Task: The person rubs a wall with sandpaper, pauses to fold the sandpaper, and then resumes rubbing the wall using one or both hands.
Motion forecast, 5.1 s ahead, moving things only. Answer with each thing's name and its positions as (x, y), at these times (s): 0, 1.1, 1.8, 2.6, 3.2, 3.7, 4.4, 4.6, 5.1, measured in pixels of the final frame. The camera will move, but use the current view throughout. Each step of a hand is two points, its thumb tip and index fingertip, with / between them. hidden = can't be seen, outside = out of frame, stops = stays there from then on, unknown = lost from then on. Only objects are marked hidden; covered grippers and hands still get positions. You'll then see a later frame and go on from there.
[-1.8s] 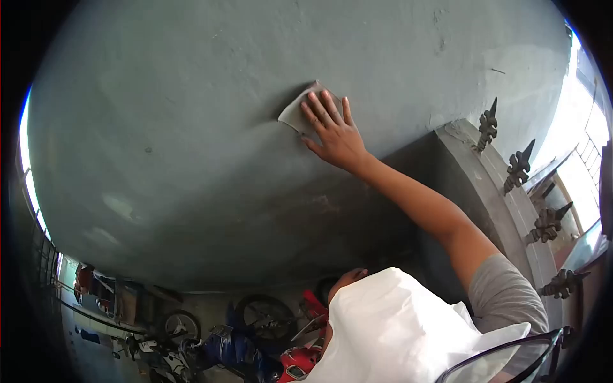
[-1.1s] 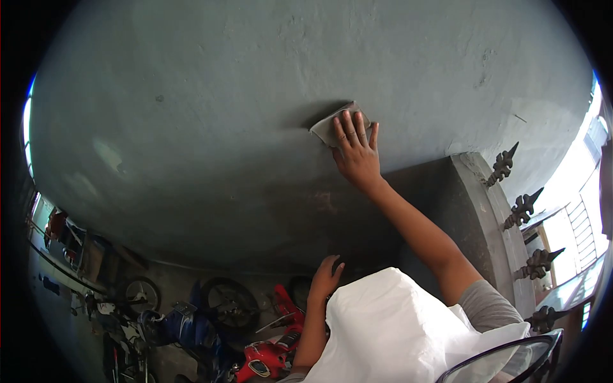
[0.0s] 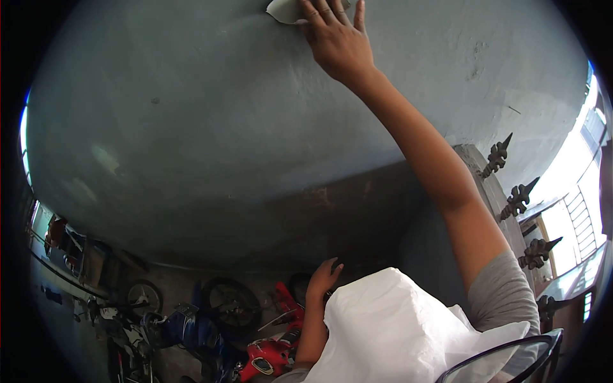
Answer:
gray sandpaper sheet: (301, 9) (299, 3) (311, 55) (320, 125) (350, 97) (351, 90) (361, 121) (362, 118) (321, 220)
left hand: (342, 265)/(335, 258) (342, 264)/(335, 257) (339, 266)/(332, 257) (340, 265)/(333, 258) (338, 265)/(332, 258) (337, 265)/(331, 258) (335, 264)/(330, 258) (332, 264)/(327, 258) (316, 251)/(306, 242)
right hand: (309, 26)/outside (289, 33)/(283, 3) (305, 88)/(299, 60) (317, 145)/(310, 124) (333, 122)/(346, 89) (327, 125)/(345, 84) (356, 140)/(355, 111) (359, 138)/(355, 115) (328, 220)/(326, 214)

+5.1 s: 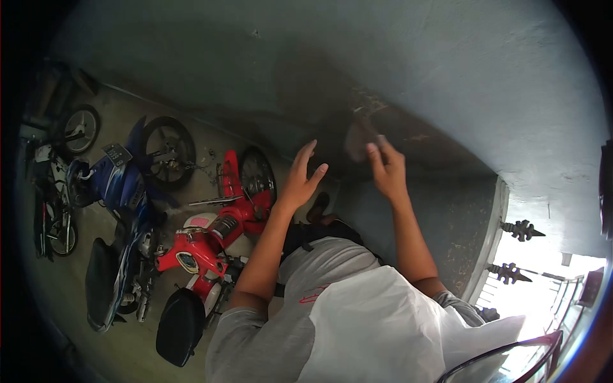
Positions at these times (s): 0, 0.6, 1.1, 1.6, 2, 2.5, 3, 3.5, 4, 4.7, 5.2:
gray sandpaper sheet: (362, 140) (326, 130) (307, 24) (290, 27) (291, 31) (312, 52) (302, 44) (275, 33) (285, 41) (294, 42) (299, 53)
left hand: (327, 168)/(316, 146) (327, 138)/(322, 128) (334, 43)/(308, 21) (326, 40)/(286, 19) (334, 42)/(289, 24) (347, 60)/(304, 39) (335, 56)/(292, 37) (311, 41)/(269, 30) (318, 51)/(278, 36) (330, 52)/(289, 35) (326, 61)/(292, 43)
right hand: (373, 147)/(372, 137) (429, 128)/(424, 138) (492, 134)/(479, 152) (493, 133)/(479, 151) (492, 133)/(476, 150) (489, 133)/(471, 148) (487, 132)/(470, 147) (488, 133)/(470, 148) (487, 133)/(469, 148) (430, 176)/(419, 190) (428, 178)/(417, 190)

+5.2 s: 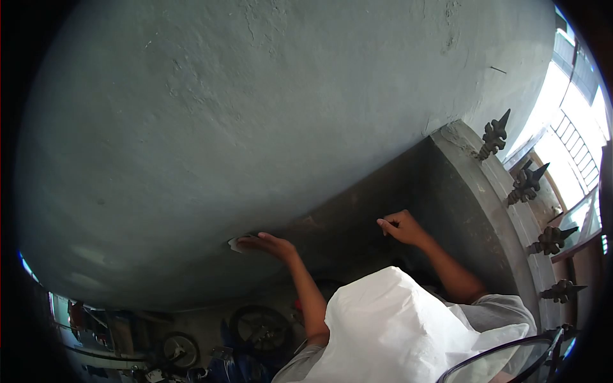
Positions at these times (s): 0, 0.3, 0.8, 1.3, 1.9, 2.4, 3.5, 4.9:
gray sandpaper sheet: (242, 244) (225, 251) (239, 249) (250, 247) (242, 253) (234, 258) (253, 250) (232, 250)
left hand: (255, 235)/(236, 241) (238, 242)/(223, 248) (251, 240)/(234, 246) (261, 239)/(244, 244) (253, 244)/(240, 249) (244, 249)/(235, 253) (260, 241)/(250, 248) (243, 241)/(228, 246)
right hand: (378, 222)/(386, 233) (380, 221)/(389, 234) (374, 227)/(385, 236) (373, 232)/(384, 240) (372, 233)/(379, 239) (373, 234)/(380, 240) (371, 237)/(377, 242) (375, 247)/(381, 252)

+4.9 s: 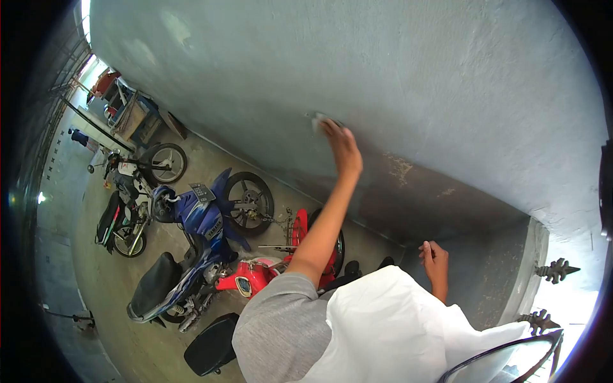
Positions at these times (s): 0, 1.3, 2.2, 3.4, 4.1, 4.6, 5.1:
gray sandpaper sheet: (326, 125) (367, 147) (303, 130) (309, 139) (362, 154) stops
left hand: (347, 128)/(323, 119) (389, 158)/(365, 138) (311, 129)/(300, 128) (310, 134)/(312, 135) (376, 157)/(353, 149) (382, 161)/(360, 151) unknown
right hand: (426, 241)/(422, 249) (433, 245)/(430, 255) (437, 254)/(431, 262) (437, 250)/(431, 257) (436, 244)/(431, 252) stops

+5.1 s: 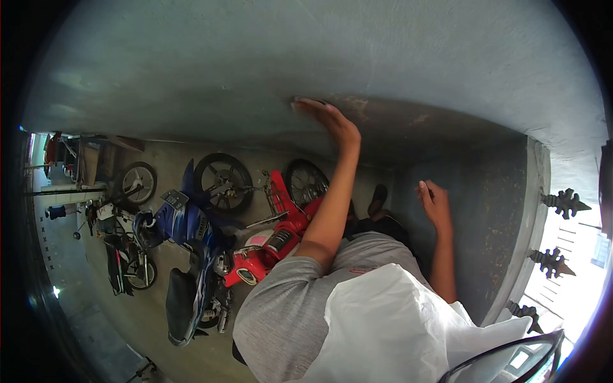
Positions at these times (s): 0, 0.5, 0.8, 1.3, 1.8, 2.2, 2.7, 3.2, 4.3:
gray sandpaper sheet: (304, 106) (300, 106) (305, 107) (312, 109) (312, 109) (324, 108) (339, 101) (316, 85) outside
right hand: (422, 182)/(419, 191) (417, 182)/(415, 190) (419, 183)/(417, 190) (417, 184)/(416, 191) (418, 185)/(416, 193) (412, 188)/(412, 193) (404, 186)/(405, 191) (414, 188)/(414, 193) (427, 185)/(423, 191)

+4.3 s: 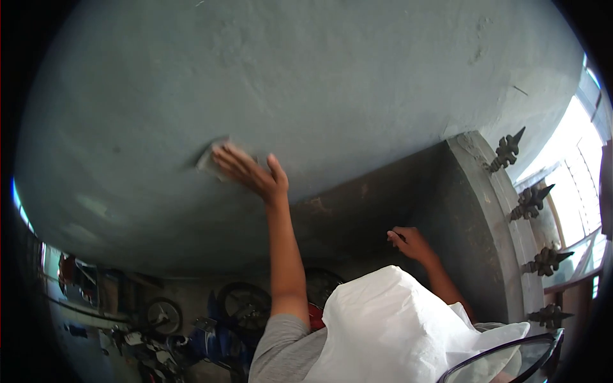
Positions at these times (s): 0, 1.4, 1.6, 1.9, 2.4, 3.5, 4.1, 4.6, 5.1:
gray sandpaper sheet: (220, 160) (197, 41) (191, 40) (183, 38) (246, 101) (335, 275) (199, 44) (222, 47) (235, 44)
left hand: (274, 154)/(225, 147) (282, 35)/(216, 15) unknown
right hand: (389, 233)/(393, 240) (380, 229)/(379, 238) (385, 234)/(384, 242) (393, 227)/(392, 237) (397, 222)/(396, 232) (336, 274)/(334, 264) (215, 77)/(193, 53) (222, 75)/(199, 45) (228, 75)/(212, 40)

